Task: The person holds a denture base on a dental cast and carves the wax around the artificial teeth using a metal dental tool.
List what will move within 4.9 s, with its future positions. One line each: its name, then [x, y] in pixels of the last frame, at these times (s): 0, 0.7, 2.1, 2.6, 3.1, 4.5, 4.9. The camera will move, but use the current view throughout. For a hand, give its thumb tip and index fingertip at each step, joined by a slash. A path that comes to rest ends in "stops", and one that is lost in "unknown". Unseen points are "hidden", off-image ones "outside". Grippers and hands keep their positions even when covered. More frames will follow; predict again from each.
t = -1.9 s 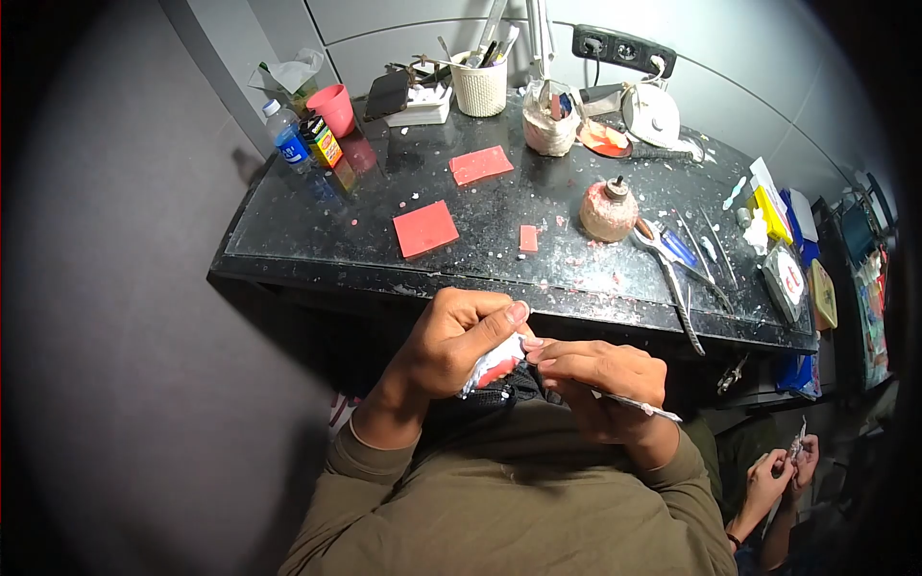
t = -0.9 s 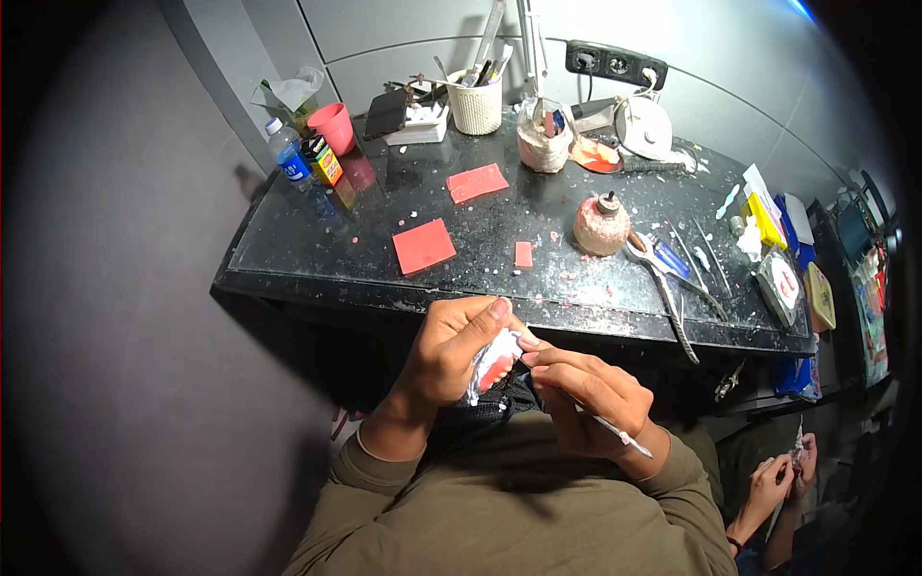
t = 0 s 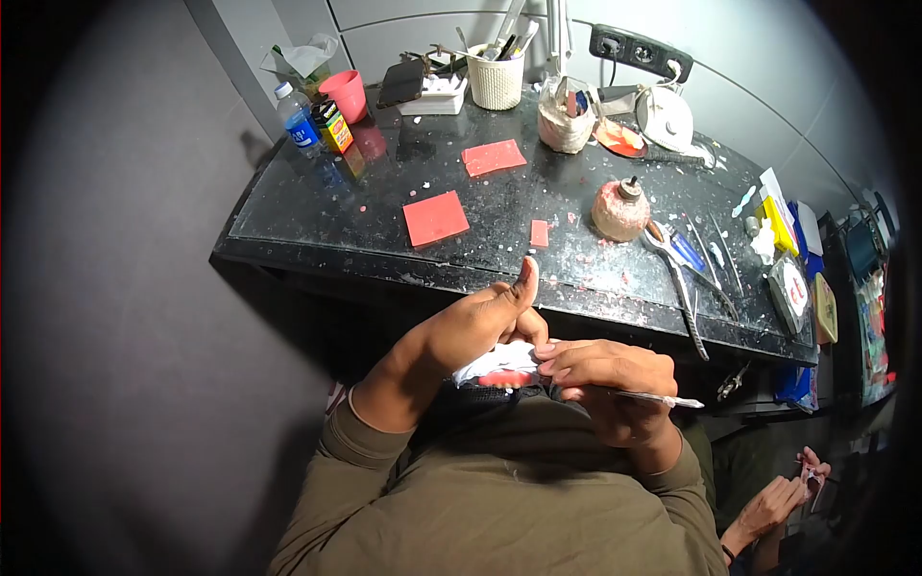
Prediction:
white dental cast with pink wax denture: [500, 367] [498, 367] [531, 341] [537, 333] [536, 330] hidden hidden
metal wax carving tool: [617, 393] [612, 391] [653, 383] [625, 392] [624, 389] [720, 281] [675, 254]
left hand: [526, 259]/[538, 351] [528, 255]/[527, 361] [510, 258]/[550, 318] [519, 286]/[540, 301] [514, 280]/[538, 300] [699, 361]/[685, 353] [800, 446]/[800, 429]
right hand: [560, 389]/[561, 374] [556, 388]/[556, 374] [604, 359]/[609, 350] [576, 355]/[577, 348] [572, 357]/[573, 354] [699, 273]/[690, 262] [655, 271]/[657, 248]

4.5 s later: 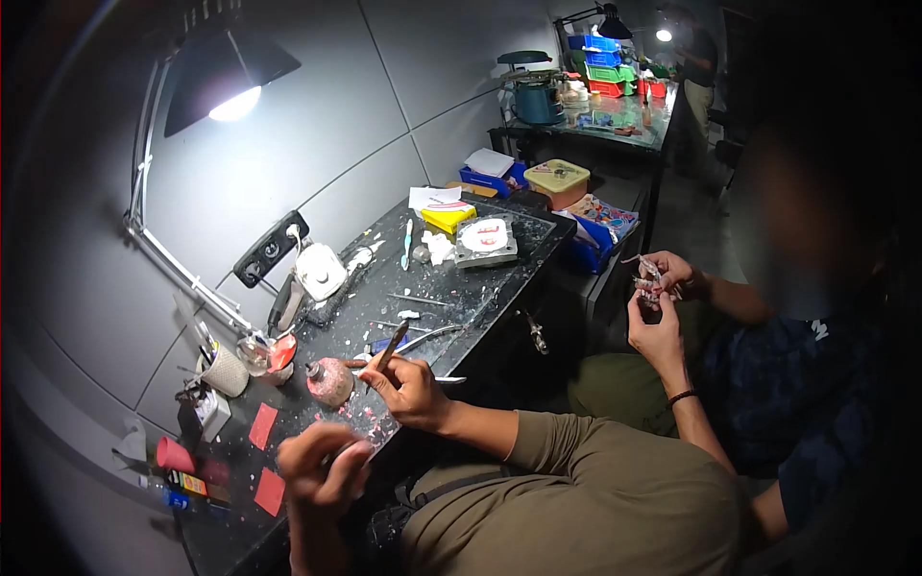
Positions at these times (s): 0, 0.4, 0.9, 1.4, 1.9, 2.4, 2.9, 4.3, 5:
white dental cast with pink wax denture: hidden hidden hidden [535, 386] [318, 496] hidden hidden [301, 475] [325, 491]
metal wax carving tool: [390, 350] [365, 369] [356, 377] [370, 376] [387, 377] [389, 387] [387, 382] [382, 410] [366, 463]
left hand: [364, 443]/[359, 446] [594, 298]/[579, 293] [630, 312]/[618, 292] [557, 380]/[552, 350] [269, 476]/[301, 462] [528, 390]/[542, 354] [591, 345]/[615, 304] [285, 489]/[287, 464] [320, 508]/[315, 475]
right hand: [366, 372]/[365, 368] [362, 395]/[354, 379] [638, 309]/[628, 296] [467, 388]/[462, 381] [361, 394]/[366, 391] [360, 385]/[359, 383] [363, 387]/[361, 382] [366, 421]/[357, 420] [350, 484]/[344, 476]

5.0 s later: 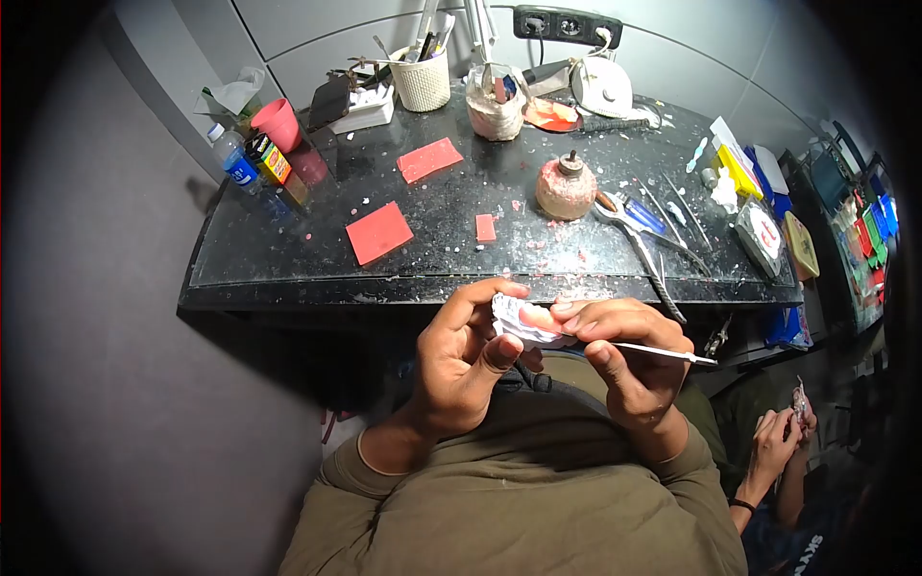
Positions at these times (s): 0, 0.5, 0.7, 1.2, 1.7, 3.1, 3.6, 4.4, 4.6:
white dental cast with pink wax denture: [532, 323] [528, 325] [527, 324] [534, 324] [508, 369] [500, 389] [522, 323] [513, 321] [514, 322]
metal wax carving tool: [634, 347] [626, 345] [627, 343] [617, 311] [635, 346] [645, 326] [651, 336] [626, 363] [626, 357]
left hand: [516, 346]/[522, 287] [514, 347]/[515, 286] [510, 344]/[515, 286] [516, 341]/[514, 281] [506, 313]/[542, 334] [528, 346]/[548, 385] [500, 320]/[531, 278] [506, 344]/[491, 268] [500, 338]/[496, 267]
right hand: [580, 346]/[582, 332] [572, 347]/[576, 331] [574, 345]/[575, 332] [605, 315]/[588, 317] [610, 353]/[603, 339] [636, 326]/[617, 316] [623, 328]/[612, 315] [569, 360]/[569, 346] [569, 355]/[569, 343]

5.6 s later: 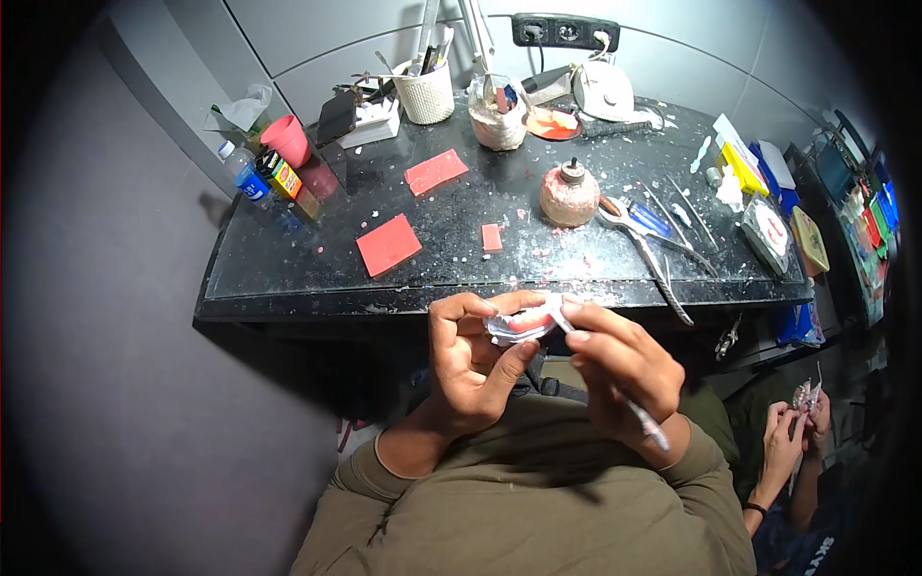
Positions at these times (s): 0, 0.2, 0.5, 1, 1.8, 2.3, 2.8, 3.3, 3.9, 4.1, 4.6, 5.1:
metal wax carving tool: [611, 382] [601, 407] [591, 416] [591, 413] [615, 381] [667, 343] [663, 352] [629, 381] [583, 408] [584, 408] [592, 401] [595, 395]
left hand: [530, 347]/[492, 303] [534, 353]/[494, 314] [534, 353]/[488, 323] [530, 352]/[488, 326] [530, 357]/[493, 321] [507, 337]/[489, 342] [497, 331]/[493, 342] [527, 347]/[504, 309] [530, 360]/[496, 324] [530, 357]/[497, 323] [525, 350]/[498, 318] [522, 347]/[499, 316]
right hand: [577, 355]/[583, 334] [552, 362]/[559, 343] [550, 366]/[554, 348] [549, 366]/[555, 345] [573, 337]/[576, 319] [631, 317]/[631, 301] [623, 314]/[621, 300] [584, 342]/[591, 321] [539, 362]/[545, 341] [540, 363]/[546, 342] [543, 362]/[552, 342] [544, 356]/[553, 338]

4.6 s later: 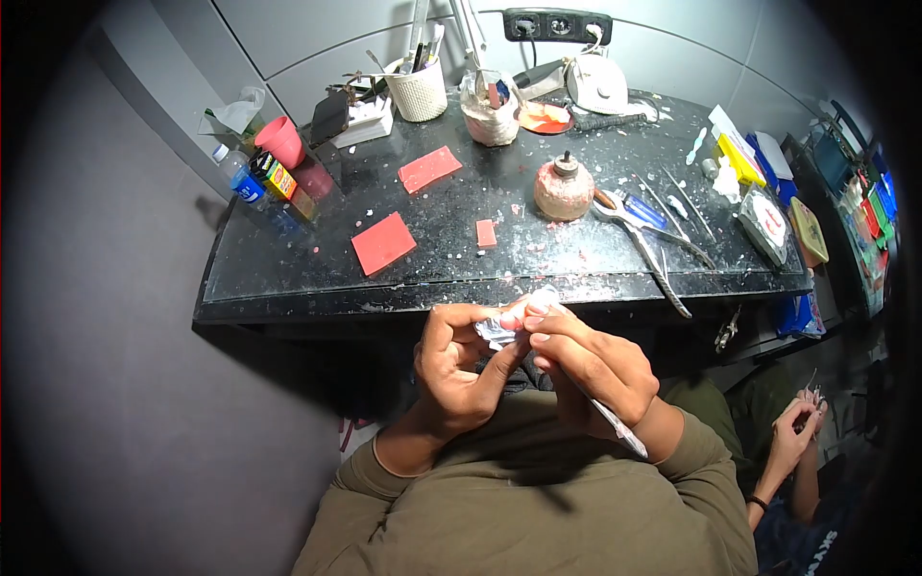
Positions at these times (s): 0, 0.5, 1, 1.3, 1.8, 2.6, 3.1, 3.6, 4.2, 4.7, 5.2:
metal wax carving tool: [588, 396] [591, 390] [593, 387] [592, 381] [620, 331] [616, 330] [652, 299] [621, 341] [599, 397] [603, 394] [606, 374]
left hand: [519, 346]/[492, 314] [517, 343]/[493, 311] [519, 344]/[494, 313] [518, 344]/[496, 312] [507, 337]/[514, 283] [510, 344]/[510, 286] [498, 329]/[518, 286] [515, 341]/[501, 297] [509, 347]/[496, 298] [511, 346]/[496, 295] [497, 329]/[507, 292]
right hand: [538, 357]/[545, 337] [538, 352]/[547, 333] [548, 343]/[548, 330] [545, 341]/[551, 325] [573, 327]/[563, 315] [568, 328]/[560, 320] [613, 305]/[599, 302] [580, 314]/[575, 287] [546, 361]/[549, 342] [550, 358]/[549, 342] [564, 342]/[560, 330]

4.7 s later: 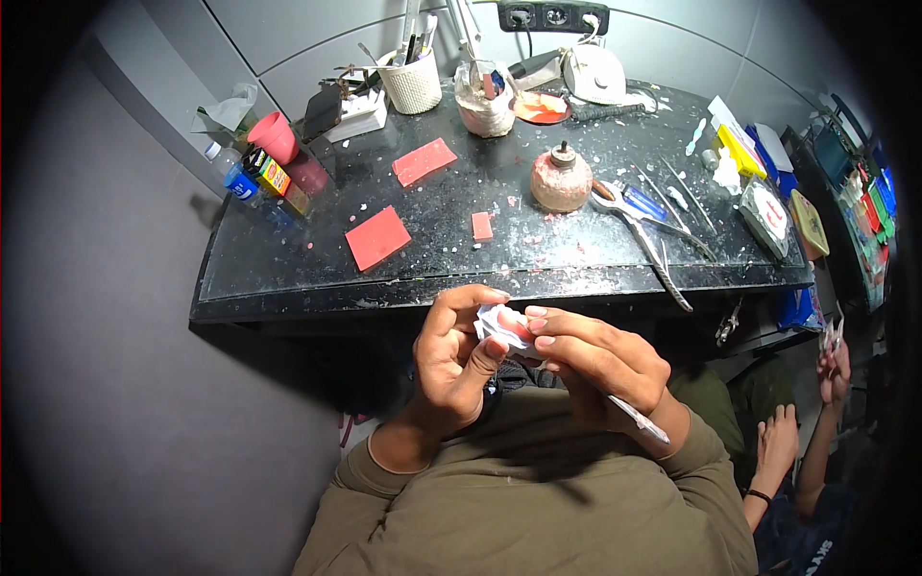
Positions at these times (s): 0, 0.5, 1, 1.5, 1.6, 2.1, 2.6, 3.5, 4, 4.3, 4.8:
white dental cast with pink wax denture: [510, 327] [515, 333] [490, 362] [491, 362] [491, 361] [529, 316] [519, 319] stops
metal wax carving tool: [602, 392] [606, 371] [604, 380] [600, 379] [601, 378] [681, 334] [595, 396] [595, 393] [628, 378] [624, 381] [598, 393]
left hand: [507, 343]/[491, 290] [493, 326]/[503, 287] [486, 312]/[528, 332] [487, 313]/[527, 328] [488, 315]/[528, 332] [514, 326]/[493, 291] [509, 339]/[478, 306] [504, 335]/[479, 306] [510, 338]/[479, 306] stops
right hand: [548, 355]/[546, 339] [563, 339]/[558, 326] [545, 369]/[542, 357] [543, 369]/[540, 358] [544, 371]/[541, 360] [627, 341]/[624, 320] [553, 363]/[551, 347] [548, 359]/[547, 337] [569, 347]/[571, 326] [587, 370]/[589, 336] [547, 355]/[553, 334]

